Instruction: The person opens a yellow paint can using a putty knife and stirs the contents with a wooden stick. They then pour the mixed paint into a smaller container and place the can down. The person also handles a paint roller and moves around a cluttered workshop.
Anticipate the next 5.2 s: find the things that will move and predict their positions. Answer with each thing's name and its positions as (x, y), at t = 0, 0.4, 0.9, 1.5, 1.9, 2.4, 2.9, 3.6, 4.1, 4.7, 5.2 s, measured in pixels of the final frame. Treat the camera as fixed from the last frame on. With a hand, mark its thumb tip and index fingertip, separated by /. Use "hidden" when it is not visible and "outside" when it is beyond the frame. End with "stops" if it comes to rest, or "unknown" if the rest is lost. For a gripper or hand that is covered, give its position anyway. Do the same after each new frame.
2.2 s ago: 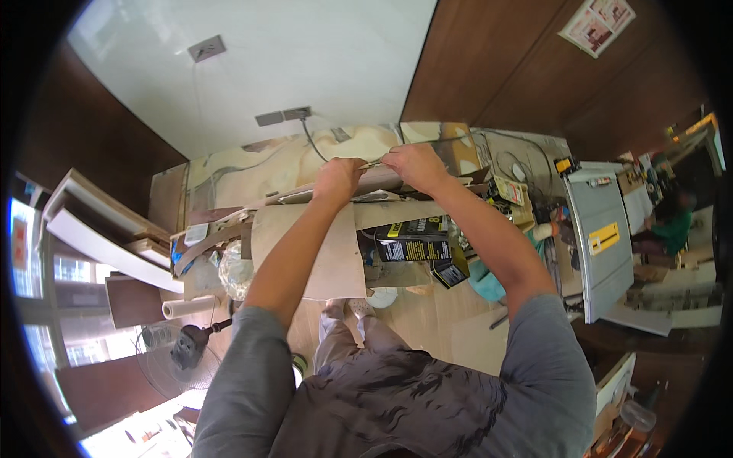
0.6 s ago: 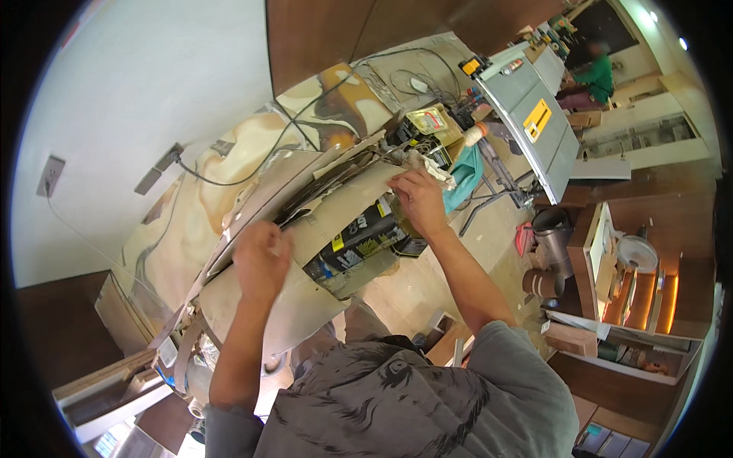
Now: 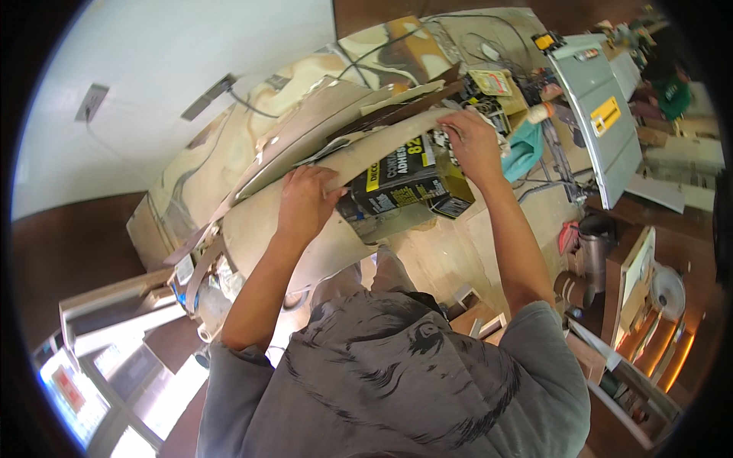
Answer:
beige rectangular sheet: (292, 238) (292, 238) (292, 238) (292, 238) (309, 216) (295, 171) (317, 214) (324, 232) stops
crumpled whitish rag: (229, 286) (229, 286) (229, 286) (226, 285) (202, 289) (215, 288) (227, 275) (234, 301) (234, 301) hidden hidden
left hand: (336, 188)/(331, 176) (264, 291)/(268, 304) (234, 303)/(238, 303) (211, 272)/(219, 271) (184, 279)/(188, 273) (211, 281)/(214, 276) (244, 275)/(244, 272) (407, 372)/(409, 370) (416, 373)/(419, 370) (397, 407)/(406, 401) (379, 359)/(383, 353)
right hand: (449, 127)/(444, 120) (383, 170)/(392, 168) (335, 250)/(346, 244) (343, 282)/(349, 275) (363, 239)/(367, 223) (321, 118)/(323, 122) (371, 188)/(371, 171) (409, 260)/(418, 253) (359, 310)/(357, 310) (306, 380)/(305, 379) (279, 407)/(280, 406)

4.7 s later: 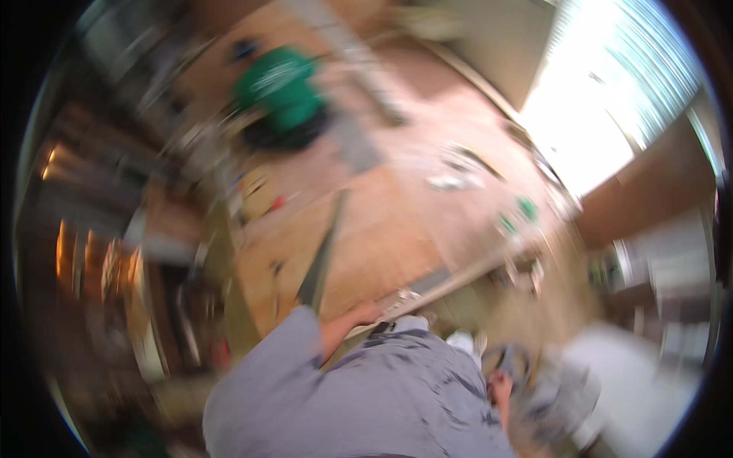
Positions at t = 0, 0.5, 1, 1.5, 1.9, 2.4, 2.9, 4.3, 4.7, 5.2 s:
left hand: (385, 315)/(373, 318) (405, 381)/(400, 384) (413, 408)/(411, 411) (387, 448)/(399, 454) (384, 448)/(393, 450) (285, 452)/(287, 451) (224, 440)/(228, 440) (141, 413)/(144, 413) (140, 401)/(142, 401) (155, 416)/(155, 418)
right hand: (491, 377)/(493, 375) (544, 306)/(543, 301) (513, 309)/(515, 308) (384, 321)/(385, 316) (351, 342)/(355, 336) (298, 322)/(300, 323) (214, 369)/(215, 368) (169, 380)/(170, 382) (152, 376)/(154, 377) (140, 372)/(142, 371)

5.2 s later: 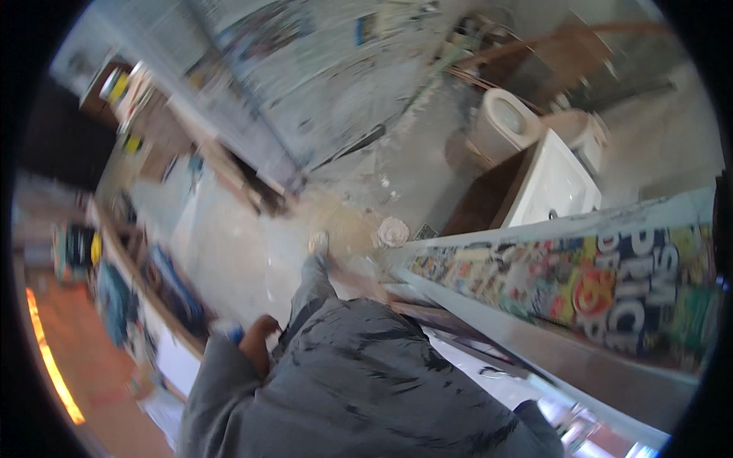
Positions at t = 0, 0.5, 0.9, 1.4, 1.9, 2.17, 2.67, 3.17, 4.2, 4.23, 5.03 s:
left hand: (276, 329)/(271, 331) (286, 191)/(286, 197) (388, 91)/(378, 100) outside/(463, 3) outside (474, 12)/(474, 14) (477, 23)/(477, 26) (493, 51)/(488, 53) (486, 59)/(480, 59) (487, 59)/(481, 59) (482, 17)/(476, 22)
right hand: (436, 283)/(435, 279) (387, 286)/(388, 279) (435, 211)/(436, 209) (485, 48)/(488, 55) (476, 25)/(475, 26) (485, 55)/(485, 57) (497, 71)/(501, 76) (488, 56)/(487, 58) (489, 54)/(488, 56) (490, 55)/(489, 57) (477, 21)/(471, 25)

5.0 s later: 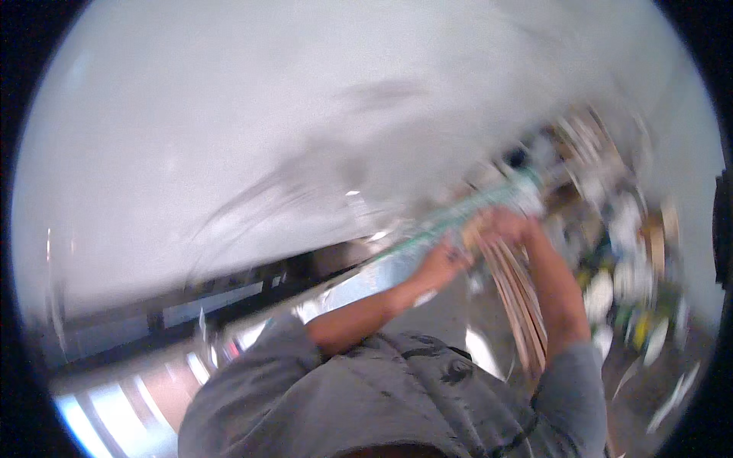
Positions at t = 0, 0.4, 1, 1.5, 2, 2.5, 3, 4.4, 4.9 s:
small torn cardboard piece: (471, 235) (307, 340) (231, 331) (186, 315) (167, 263) (157, 184) (168, 161) (138, 157) (136, 157)
left hand: (467, 258)/(457, 253) (310, 349)/(309, 347) (203, 358)/(205, 357) (242, 379)/(246, 383) (143, 284)/(145, 282) (138, 249)/(140, 246) (132, 211)/(135, 209) (139, 152)/(143, 149) (141, 150)/(145, 147)
right hand: (476, 240)/(469, 233) (308, 350)/(309, 342) (231, 335)/(230, 331) (185, 316)/(186, 312) (165, 263)/(167, 260) (156, 184)/(158, 181) (167, 161)/(169, 160) (137, 157)/(139, 155) (136, 159)/(139, 158)

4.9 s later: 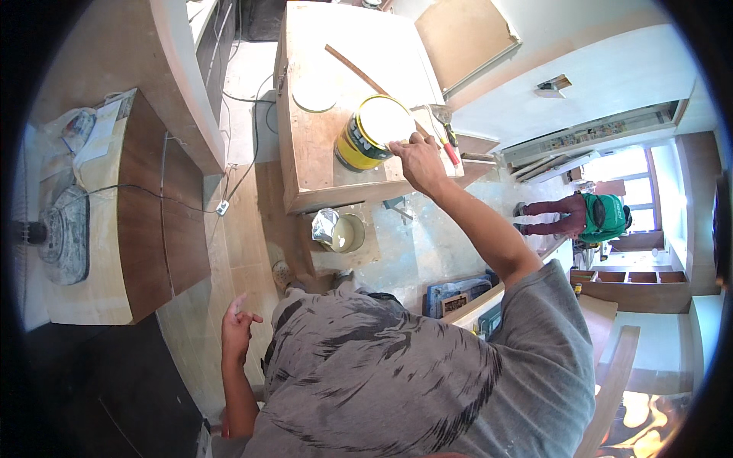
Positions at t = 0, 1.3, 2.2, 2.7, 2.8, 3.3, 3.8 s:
small torn cardboard piece: (410, 140) (365, 169) (401, 167) (405, 130) (397, 135) (406, 151) (416, 112)
left hand: (251, 315)/(245, 295) (225, 371)/(221, 357) (209, 257)/(214, 245) (212, 246)/(218, 237) (214, 252)/(220, 242) (221, 266)/(225, 253) (226, 283)/(229, 268)
right hand: (405, 154)/(397, 153) (373, 173)/(371, 174) (405, 162)/(400, 159) (414, 141)/(408, 131) (404, 148)/(400, 138) (413, 167)/(404, 153) (426, 116)/(425, 115)

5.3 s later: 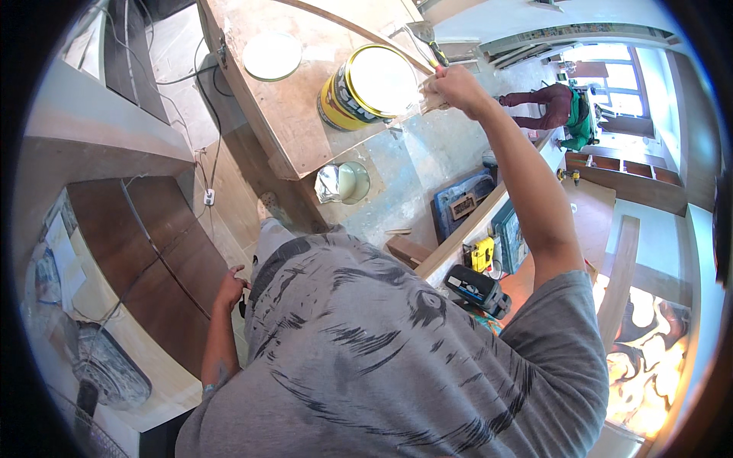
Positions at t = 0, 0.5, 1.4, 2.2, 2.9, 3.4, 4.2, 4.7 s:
small torn cardboard piece: (431, 96) (409, 67) (405, 99) (409, 55) (414, 105) (427, 80) (437, 80) (413, 95)
left hand: (243, 285)/(242, 267) (251, 290)/(248, 273) (250, 289)/(247, 272) (253, 290)/(250, 273) (250, 284)/(249, 267) (247, 288)/(246, 270) (252, 297)/(248, 280) (236, 304)/(236, 290)
right hand: (427, 88)/(426, 90) (415, 73)/(415, 76) (421, 108)/(409, 94) (420, 54)/(420, 55) (422, 99)/(427, 102) (430, 71)/(429, 72) (445, 88)/(436, 81) (420, 101)/(413, 94)

